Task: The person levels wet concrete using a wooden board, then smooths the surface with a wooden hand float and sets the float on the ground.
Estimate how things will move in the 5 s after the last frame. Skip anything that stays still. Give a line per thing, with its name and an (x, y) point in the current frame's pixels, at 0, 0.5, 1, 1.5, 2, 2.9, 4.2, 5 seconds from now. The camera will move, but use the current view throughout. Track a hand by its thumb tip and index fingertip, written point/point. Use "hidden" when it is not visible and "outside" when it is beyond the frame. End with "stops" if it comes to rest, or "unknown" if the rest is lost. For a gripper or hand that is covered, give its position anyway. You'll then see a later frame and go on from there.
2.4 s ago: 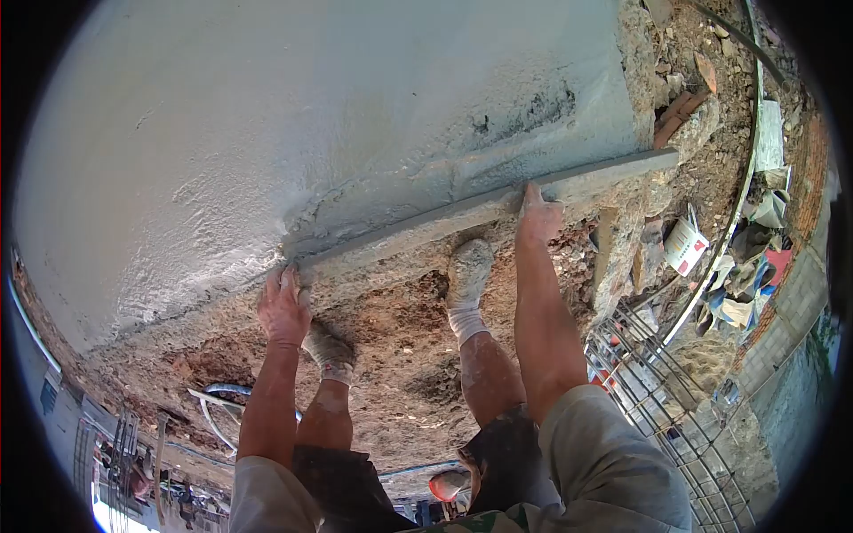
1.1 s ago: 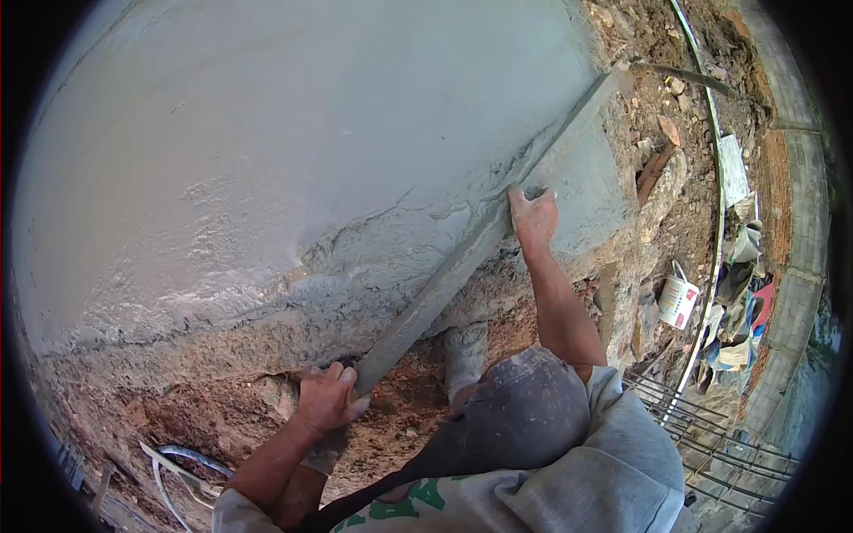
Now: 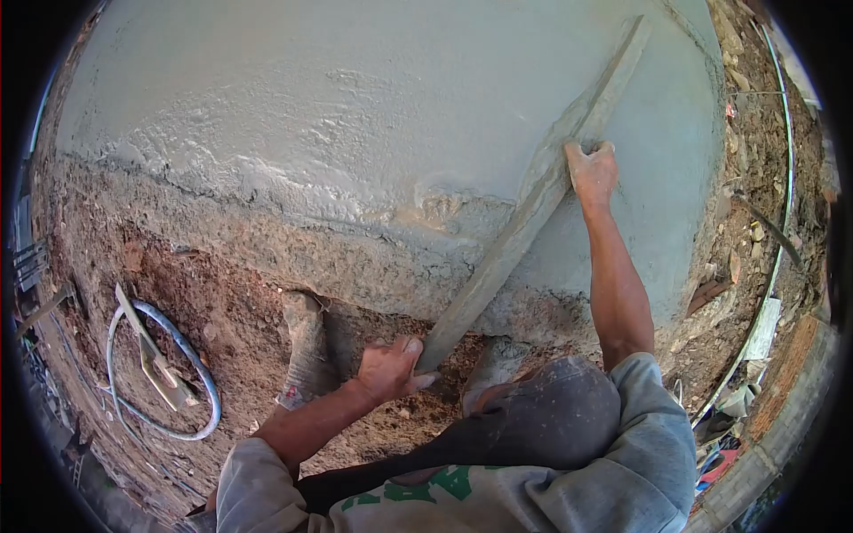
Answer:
long wooden screed board: (541, 205) (495, 155) (414, 157) (363, 180) (391, 158) (305, 235) (125, 351) (116, 353)
wooden hand float: (152, 354) (152, 354) (152, 354) (152, 354) (152, 354) (152, 354) (177, 504) hidden
left hand: (431, 380)/(415, 351) (464, 376)/(440, 355) (492, 345)/(474, 341) (512, 306)/(503, 311) (495, 299)/(487, 283) (446, 334)/(438, 322) (191, 516)/(200, 521) unknown
right hand: (570, 144)/(594, 153) (462, 92)/(495, 84) (311, 131)/(333, 105) (267, 193)/(265, 155) (292, 197)/(287, 162) (266, 292)/(255, 255) (85, 431)/(84, 410) unknown

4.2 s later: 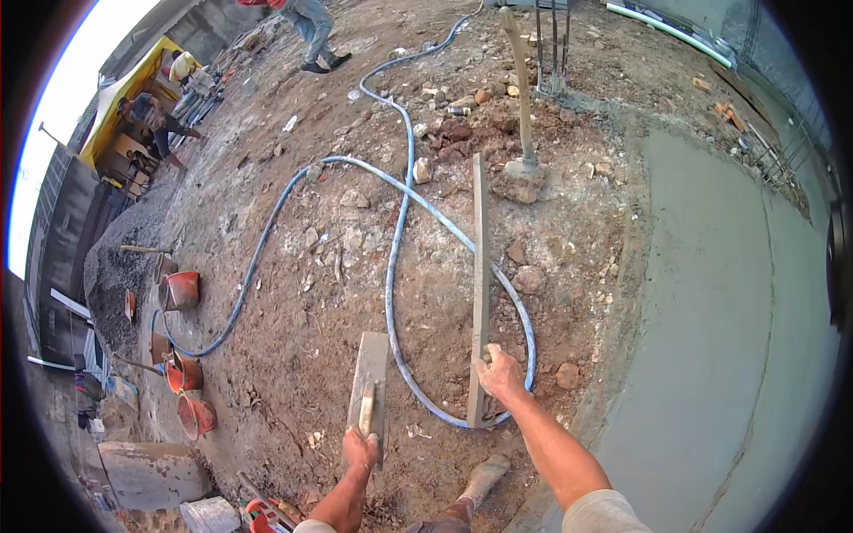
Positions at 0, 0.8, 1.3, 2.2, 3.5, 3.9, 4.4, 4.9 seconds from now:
long wooden screed board: (480, 286) (511, 238) stops
wooden hand float: (368, 398) (685, 398) (666, 333) (656, 265) (687, 276) (672, 246) (694, 267) (721, 375)
left hand: (377, 437)/(364, 433) (587, 421)/(580, 398) (596, 335)/(592, 321) (462, 295)/(448, 291) (552, 292)/(549, 285) (541, 297)/(538, 291) unknown
right hand: (474, 362)/(486, 350) (684, 413)/(684, 411) (669, 340)/(669, 350) (661, 269)/(666, 274) (691, 278)/(696, 284) (677, 242)/(677, 254) (703, 263)/(701, 271) (726, 367)/(722, 374)

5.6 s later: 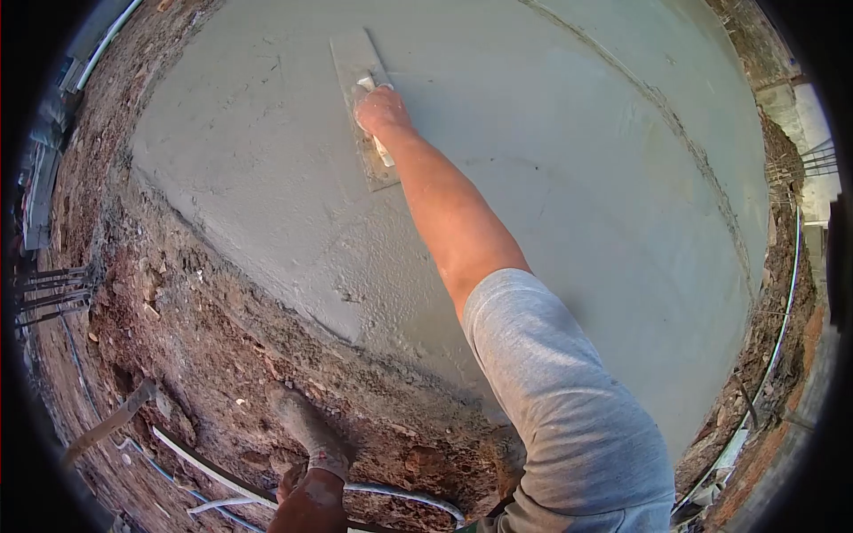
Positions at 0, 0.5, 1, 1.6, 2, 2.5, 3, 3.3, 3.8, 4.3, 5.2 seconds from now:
wooden hand float: (368, 107) (623, 163) (676, 328) (346, 338) (322, 310) (469, 229) (319, 260) (472, 191) (668, 263) (605, 322) (636, 325)
right hand: (366, 101)/(378, 100) (626, 159)/(623, 162) (694, 312)/(684, 315) (370, 370)/(387, 350) (337, 334)/(359, 316) (467, 251)/(475, 260) (322, 283)/(346, 269) (470, 208)/(484, 211) (674, 263)/(665, 267) (618, 364)/(607, 359) (636, 350)/(628, 350)

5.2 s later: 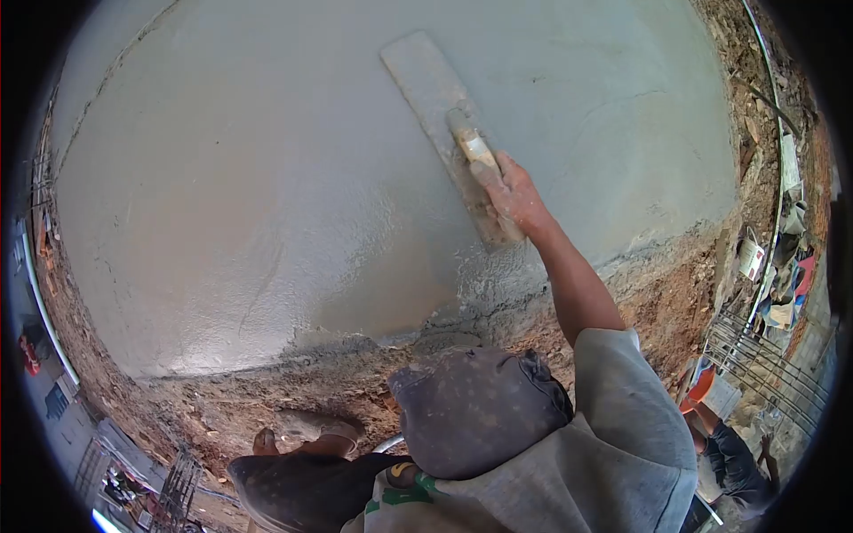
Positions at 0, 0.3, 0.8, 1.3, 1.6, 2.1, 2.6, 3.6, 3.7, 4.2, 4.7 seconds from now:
wooden hand float: (456, 136) (638, 172) (421, 296) (656, 213) (611, 343) (586, 291) (607, 272) (471, 329) (475, 321) (587, 210) (552, 264)
left hand: (272, 431)/(267, 427) (243, 422)/(237, 417) (237, 395)/(229, 389) (287, 476)/(281, 469) (333, 503)/(327, 491) (464, 429)/(448, 420) (482, 403)/(462, 397) (486, 420)/(469, 416) (484, 421)/(469, 416) (506, 393)/(488, 389) (505, 395)/(489, 389)
right hand: (476, 169)/(485, 166) (629, 182)/(624, 182) (449, 328)/(453, 305) (660, 266)/(662, 257) (640, 378)/(645, 343) (614, 308)/(615, 284) (637, 279)/(634, 251) (494, 341)/(485, 305) (499, 332)/(489, 296) (611, 225)/(607, 201) (566, 287)/(558, 260)

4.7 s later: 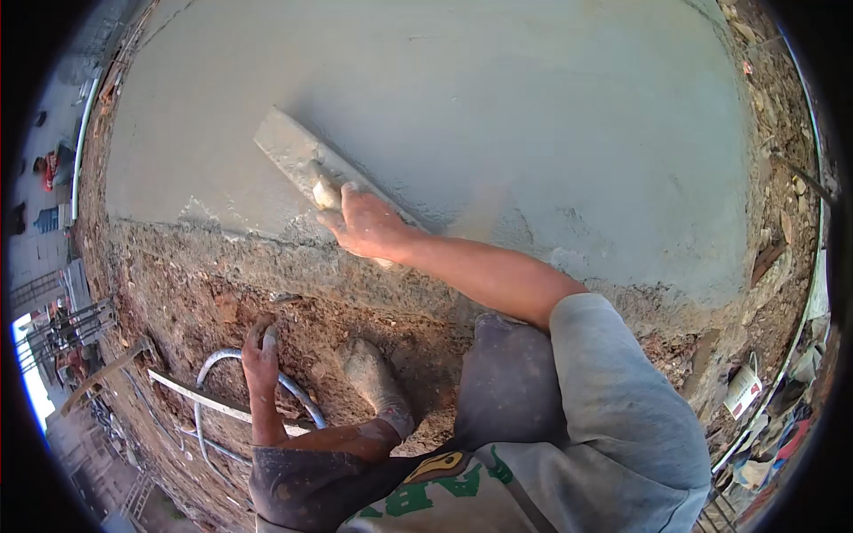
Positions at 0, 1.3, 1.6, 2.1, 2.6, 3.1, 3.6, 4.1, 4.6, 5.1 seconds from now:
wooden hand float: (328, 187) (500, 247) (571, 182) (727, 217) (414, 147) (438, 70) (687, 161) (741, 258) (731, 317) (689, 268)
left hand: (270, 331)/(267, 320) (299, 338)/(292, 328) (306, 317)/(298, 308) (293, 331)/(284, 320) (293, 343)/(283, 331) (289, 359)/(285, 347) (289, 336)/(287, 329) (305, 300)/(296, 293) (310, 297)/(304, 289) (318, 296)/(315, 291)
right hand: (331, 216)/(356, 200) (523, 275)/(528, 250) (588, 216)/(594, 205) (727, 225)/(721, 225) (433, 178)/(442, 159) (437, 80)/(450, 71) (689, 170)/(684, 172) (744, 267)/(737, 263) (734, 324)/(727, 322) (683, 287)/(677, 277)

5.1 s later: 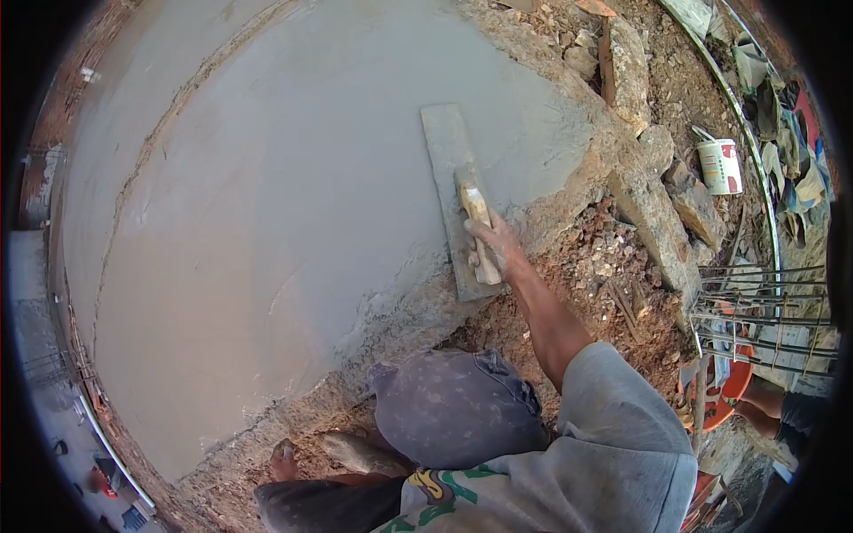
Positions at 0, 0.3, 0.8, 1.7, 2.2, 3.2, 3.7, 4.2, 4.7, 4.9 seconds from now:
wooden hand float: (462, 200) (367, 282) (539, 134) (384, 100) (209, 119) (184, 191) (154, 272) (155, 212) (198, 131) (223, 103)
left hand: (287, 444)/(287, 441) (289, 440)/(288, 435) (287, 444)/(285, 441) (282, 474)/(276, 468) (258, 511)/(259, 502) (179, 234)/(178, 238) (168, 373)/(185, 382) (175, 368)/(201, 381) (166, 304)/(174, 309) (168, 293)/(171, 290)
right hand: (467, 225)/(469, 215) (404, 318)/(406, 294) (543, 155)/(543, 149) (402, 123)/(419, 106) (218, 143)/(265, 96) (207, 184)/(190, 171) (161, 274)/(148, 264) (158, 216)/(148, 204) (206, 141)/(202, 126) (231, 114)/(230, 103)

